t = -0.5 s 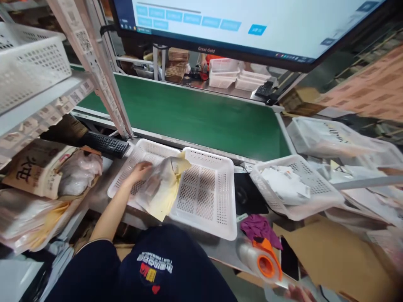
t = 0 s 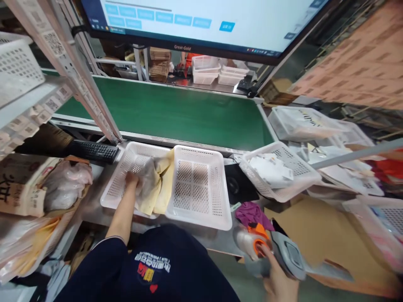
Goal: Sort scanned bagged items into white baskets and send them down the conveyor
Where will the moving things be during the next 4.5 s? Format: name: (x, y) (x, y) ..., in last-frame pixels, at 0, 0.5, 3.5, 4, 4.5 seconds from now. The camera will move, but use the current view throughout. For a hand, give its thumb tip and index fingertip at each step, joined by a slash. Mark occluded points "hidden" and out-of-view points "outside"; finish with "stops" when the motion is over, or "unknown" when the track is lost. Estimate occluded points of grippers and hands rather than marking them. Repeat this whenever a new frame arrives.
grey handheld barcode scanner: (287, 255) (200, 223) hidden (357, 250) (255, 238)
right hand: (257, 240)/(270, 240) (202, 231)/(197, 217) unknown

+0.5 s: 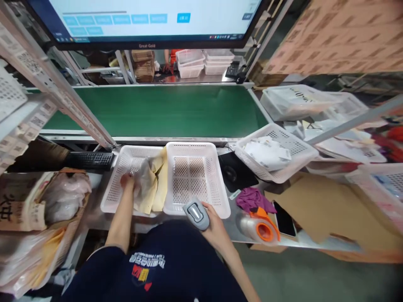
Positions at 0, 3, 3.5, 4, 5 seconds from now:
grey handheld barcode scanner: (196, 215) hidden (356, 219) (253, 222) hidden
yellow and grey item in clear plastic bag: hidden hidden hidden (152, 182) (176, 190)

